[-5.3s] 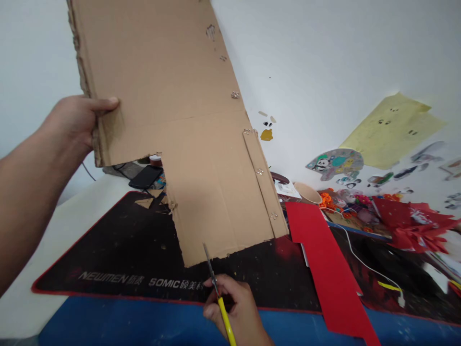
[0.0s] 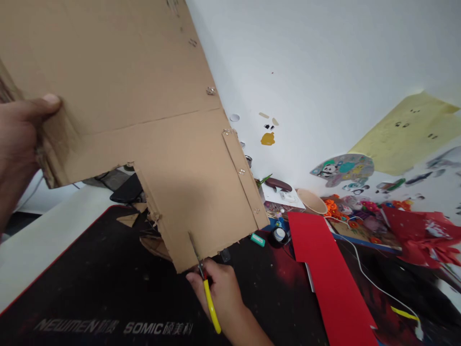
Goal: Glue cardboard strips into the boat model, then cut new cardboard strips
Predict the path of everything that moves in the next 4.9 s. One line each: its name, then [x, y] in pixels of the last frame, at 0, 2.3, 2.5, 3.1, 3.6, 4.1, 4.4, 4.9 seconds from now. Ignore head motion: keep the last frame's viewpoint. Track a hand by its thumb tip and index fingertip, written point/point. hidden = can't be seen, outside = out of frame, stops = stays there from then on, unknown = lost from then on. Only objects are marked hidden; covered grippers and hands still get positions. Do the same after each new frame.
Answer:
large brown cardboard sheet: hidden hidden hidden hidden [149, 97] [143, 96] [147, 110] [159, 121]
yellow and red handled scissors: [205, 278] [200, 288] [196, 289] [205, 292] [207, 283] [203, 277] [200, 277] [201, 272]
right hand: [187, 275]/[192, 283] [189, 283]/[192, 297] [186, 283]/[188, 299] [191, 286]/[198, 300] [194, 275]/[198, 289] [182, 279]/[187, 275] [180, 279]/[183, 274] [183, 274]/[186, 272]

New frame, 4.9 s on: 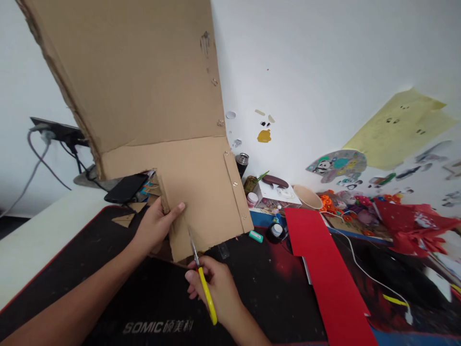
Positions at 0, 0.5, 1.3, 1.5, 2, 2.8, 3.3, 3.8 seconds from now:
right hand: [182, 272]/[185, 271] [180, 279]/[182, 274] [188, 270]/[192, 279] [189, 267]/[192, 275] [189, 264]/[190, 276] [183, 276]/[181, 274] [193, 270]/[188, 276] [192, 271]/[183, 271]

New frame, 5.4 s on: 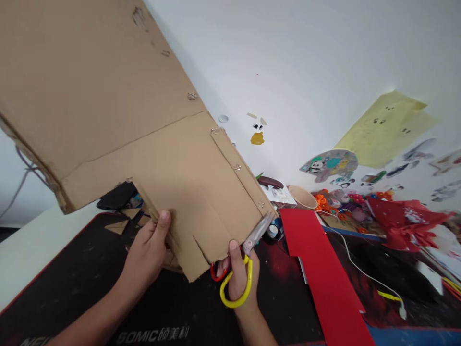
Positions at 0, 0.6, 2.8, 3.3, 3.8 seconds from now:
large brown cardboard sheet: [126, 123] [109, 112] [105, 113] [105, 116] [105, 118]
yellow and red handled scissors: [242, 255] [234, 249] [205, 299] [198, 301] [196, 298]
right hand: [232, 239]/[227, 260] [225, 236]/[218, 254] outside/[180, 307] outside/[169, 313] outside/[169, 307]

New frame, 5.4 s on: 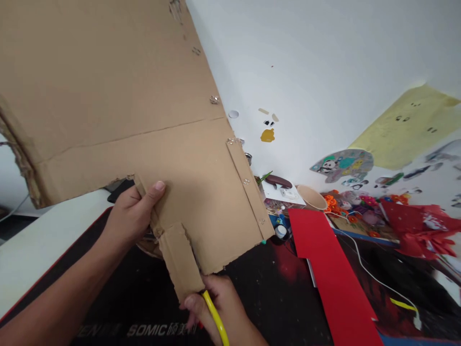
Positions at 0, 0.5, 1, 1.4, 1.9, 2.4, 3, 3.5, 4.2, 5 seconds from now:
large brown cardboard sheet: [128, 113] [129, 120] [140, 129] [147, 125] [145, 129] [139, 133] [144, 136] [141, 137] [143, 138] [140, 142]
yellow and red handled scissors: [205, 293] [205, 289] [201, 283] [202, 288] [204, 290] [204, 286] [204, 286] [202, 289] [208, 286] [203, 286]
left hand: [167, 182]/[168, 190] [175, 188]/[173, 199] [178, 196]/[178, 200] [181, 198]/[180, 201] [181, 201]/[179, 204] [176, 202]/[177, 202] [177, 202]/[179, 204] [174, 202]/[173, 209] [180, 206]/[178, 214] [175, 208]/[174, 217]
right hand: [182, 300]/[177, 300] [183, 292]/[184, 296] [180, 291]/[186, 297] [181, 295]/[186, 304] [181, 296]/[187, 304] [180, 294]/[189, 302] [187, 287]/[198, 297] [186, 287]/[198, 298] [183, 302]/[195, 299] [183, 289]/[201, 296]

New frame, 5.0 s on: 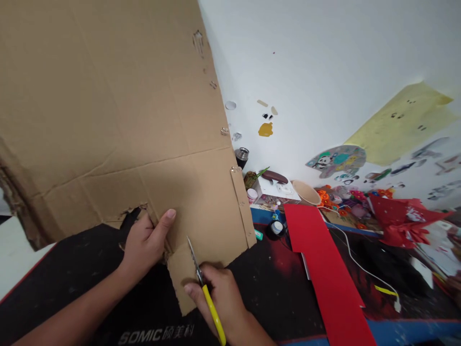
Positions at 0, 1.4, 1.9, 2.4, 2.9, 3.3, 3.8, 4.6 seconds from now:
large brown cardboard sheet: [133, 140] [141, 142] [140, 135] [143, 141] [140, 146] [135, 145] [143, 139] [136, 127]
yellow and red handled scissors: [203, 284] [206, 285] [206, 287] [203, 282] [210, 282] [206, 287] [204, 292] [210, 295]
left hand: [174, 210]/[172, 218] [179, 214]/[174, 230] [183, 212]/[181, 215] [181, 214]/[179, 224] [180, 217]/[176, 230] [178, 214]/[177, 222] [178, 214]/[178, 223] [176, 202]/[174, 206]
right hand: [184, 288]/[202, 293] [179, 301]/[193, 291] [173, 310]/[199, 297] [178, 293]/[196, 289] [187, 288]/[196, 292] [187, 288]/[198, 294] [184, 293]/[193, 297] outside/[201, 309]

